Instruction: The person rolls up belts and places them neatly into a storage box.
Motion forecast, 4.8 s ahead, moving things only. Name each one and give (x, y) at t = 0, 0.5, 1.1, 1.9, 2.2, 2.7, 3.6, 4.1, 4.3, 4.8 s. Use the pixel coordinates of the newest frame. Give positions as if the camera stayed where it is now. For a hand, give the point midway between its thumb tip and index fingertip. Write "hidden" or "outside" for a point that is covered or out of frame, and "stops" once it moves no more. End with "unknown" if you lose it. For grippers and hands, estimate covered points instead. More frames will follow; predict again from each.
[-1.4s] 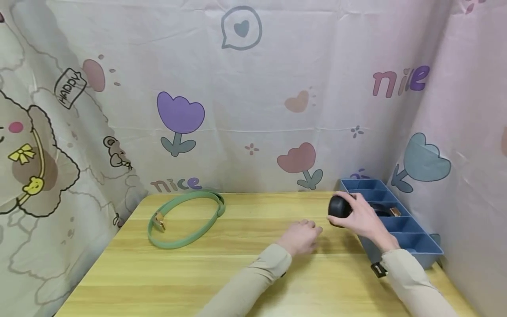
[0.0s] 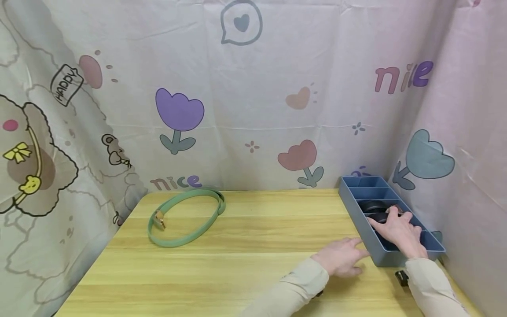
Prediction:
green belt with gold buckle: (186, 217) (186, 217) (186, 217) (186, 217) (186, 218) (188, 216) (209, 219) (246, 223) (252, 219) (258, 215)
left hand: (364, 267) (340, 261) (305, 247) (239, 226) (219, 215) (221, 209) (237, 227) (266, 243) (258, 241) (218, 235)
right hand: (378, 217) (380, 215) (346, 215) (306, 238) (297, 242) (293, 244) (283, 244) (281, 243) (297, 238) (312, 243)

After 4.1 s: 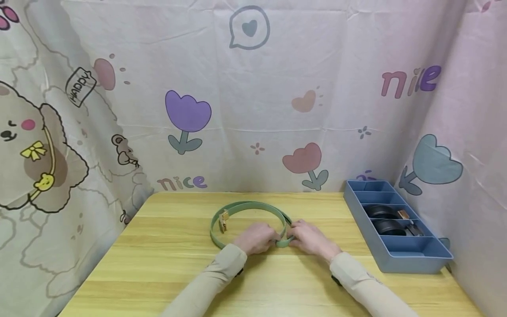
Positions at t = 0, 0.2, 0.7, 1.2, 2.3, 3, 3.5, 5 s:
green belt with gold buckle: (251, 224) (257, 220) (263, 216) stops
left hand: (270, 245) (262, 242) (223, 235) (268, 238) (261, 240) (284, 251) (281, 256) (277, 257)
right hand: (285, 245) (301, 240) (316, 246) (288, 256) (283, 245) (285, 251) (282, 252) (279, 257)

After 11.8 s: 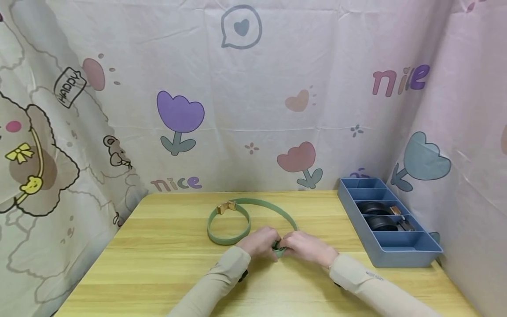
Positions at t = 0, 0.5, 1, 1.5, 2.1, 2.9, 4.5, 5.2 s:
green belt with gold buckle: (252, 222) (252, 223) (254, 224) (254, 224) (254, 225) (263, 217) (258, 219) (256, 218)
left hand: (273, 259) (273, 260) (271, 259) (272, 258) (268, 250) (222, 237) (276, 254) (279, 256)
right hand: (277, 258) (276, 259) (277, 260) (276, 258) (276, 256) (289, 245) (278, 254) unknown

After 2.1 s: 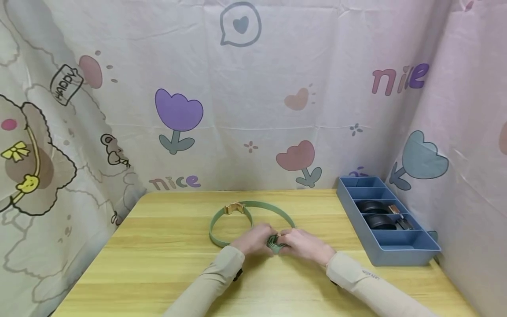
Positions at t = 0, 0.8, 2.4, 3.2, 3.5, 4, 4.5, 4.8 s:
green belt with gold buckle: (253, 224) (262, 216) (257, 218) (255, 217) (255, 217) (256, 219) stops
left hand: (267, 249) (221, 236) (275, 253) stops
right hand: (275, 255) (288, 244) (277, 253) unknown

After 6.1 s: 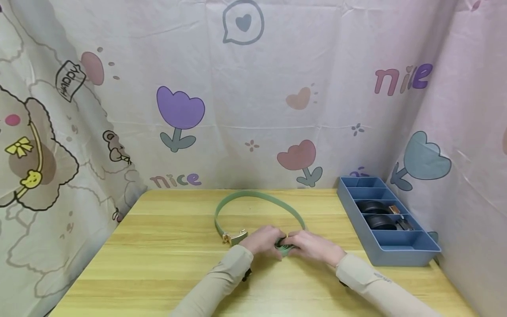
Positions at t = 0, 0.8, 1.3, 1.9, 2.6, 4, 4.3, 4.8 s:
green belt with gold buckle: (260, 219) (264, 220) (265, 221) (267, 222) (267, 224) stops

